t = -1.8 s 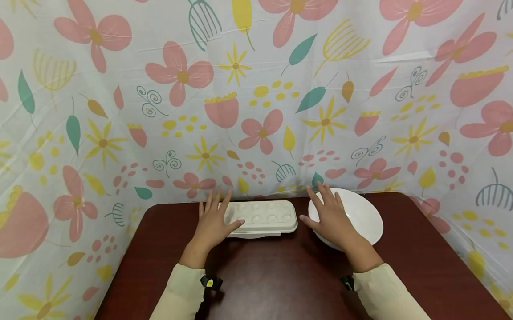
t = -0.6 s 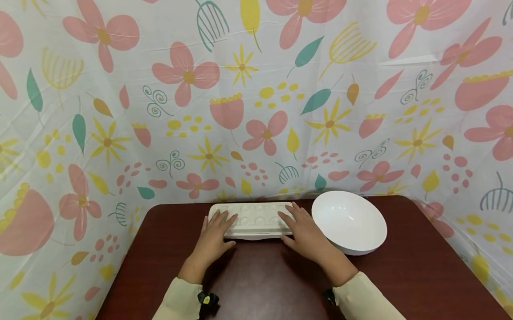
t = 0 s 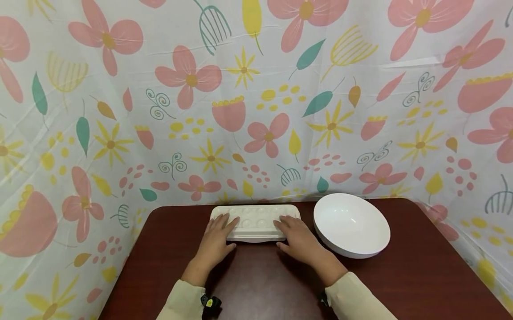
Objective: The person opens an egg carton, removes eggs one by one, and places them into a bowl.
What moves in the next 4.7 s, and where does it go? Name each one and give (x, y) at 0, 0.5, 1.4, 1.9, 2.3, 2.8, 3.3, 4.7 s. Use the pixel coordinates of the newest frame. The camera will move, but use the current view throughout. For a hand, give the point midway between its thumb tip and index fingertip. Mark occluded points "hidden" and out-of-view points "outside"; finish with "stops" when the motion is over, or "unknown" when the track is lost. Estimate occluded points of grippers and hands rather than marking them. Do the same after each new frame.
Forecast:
left hand: (245, 232) (245, 232) (245, 226) (246, 222) stops

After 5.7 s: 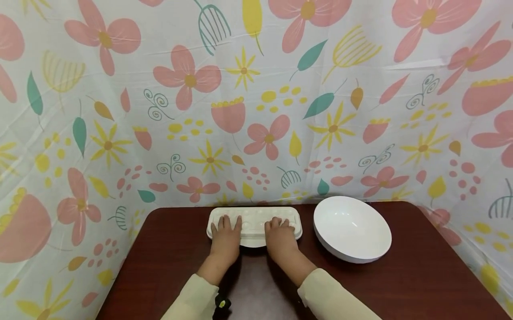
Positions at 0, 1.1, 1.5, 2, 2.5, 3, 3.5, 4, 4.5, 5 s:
left hand: (246, 230) (235, 225) (223, 223) (219, 227) (218, 230) (217, 231) (216, 229) (216, 222) (214, 220) (212, 218)
right hand: (280, 232) (286, 228) (296, 225) (303, 223) (308, 226) (308, 228) (308, 225) (307, 223) (307, 220) (310, 217)

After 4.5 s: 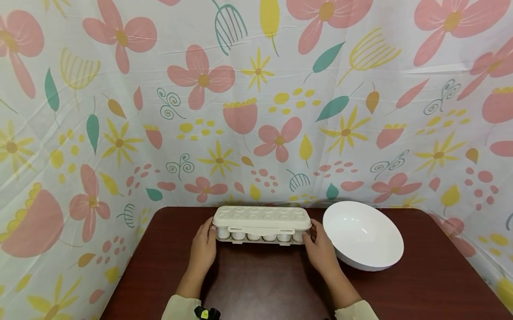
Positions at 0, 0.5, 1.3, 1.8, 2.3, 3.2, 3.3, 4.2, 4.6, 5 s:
left hand: (221, 221) (219, 219) (221, 214) (222, 210) (224, 210) (225, 210) (224, 211) (222, 213) (221, 215) (219, 218)
right hand: (315, 225) (318, 222) (317, 216) (315, 213) (314, 211) (312, 212) (311, 213) (312, 210) (311, 213) (314, 215)

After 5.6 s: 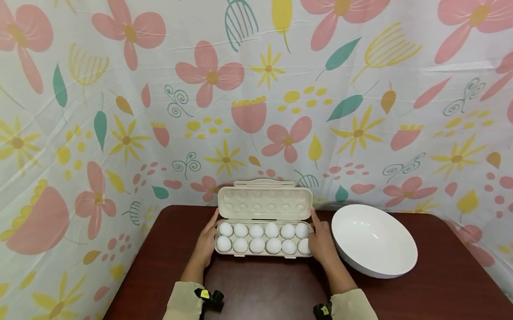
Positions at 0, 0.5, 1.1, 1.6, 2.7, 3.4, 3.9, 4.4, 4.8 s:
right hand: (323, 221) (322, 220) (320, 219) (316, 216) (307, 238) (312, 247) (311, 246) (310, 245) (310, 241)

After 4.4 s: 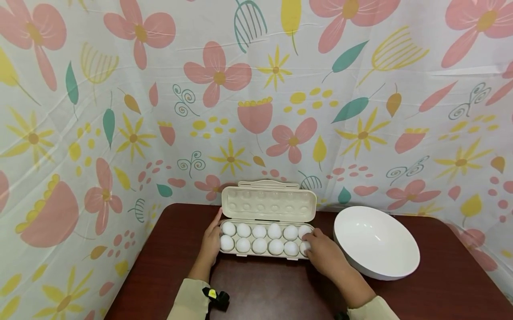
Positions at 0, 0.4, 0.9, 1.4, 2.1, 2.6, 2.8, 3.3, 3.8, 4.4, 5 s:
white egg: (305, 248) (306, 244) (313, 230) (330, 221) (347, 225) (347, 236) (347, 238) (348, 239) (349, 241) (354, 243) (360, 246)
right hand: (313, 245) (313, 242) (320, 229) (340, 220) (355, 224) (355, 235) (355, 237) (354, 239) (354, 242) (359, 242) (365, 246)

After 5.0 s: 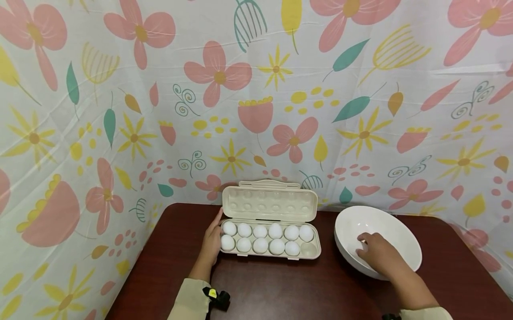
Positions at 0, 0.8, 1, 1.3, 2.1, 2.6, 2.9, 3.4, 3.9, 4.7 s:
right hand: (367, 246) (368, 249) (368, 247) (368, 241) (353, 229) (334, 226) (325, 227) (315, 227) (313, 230) (312, 231)

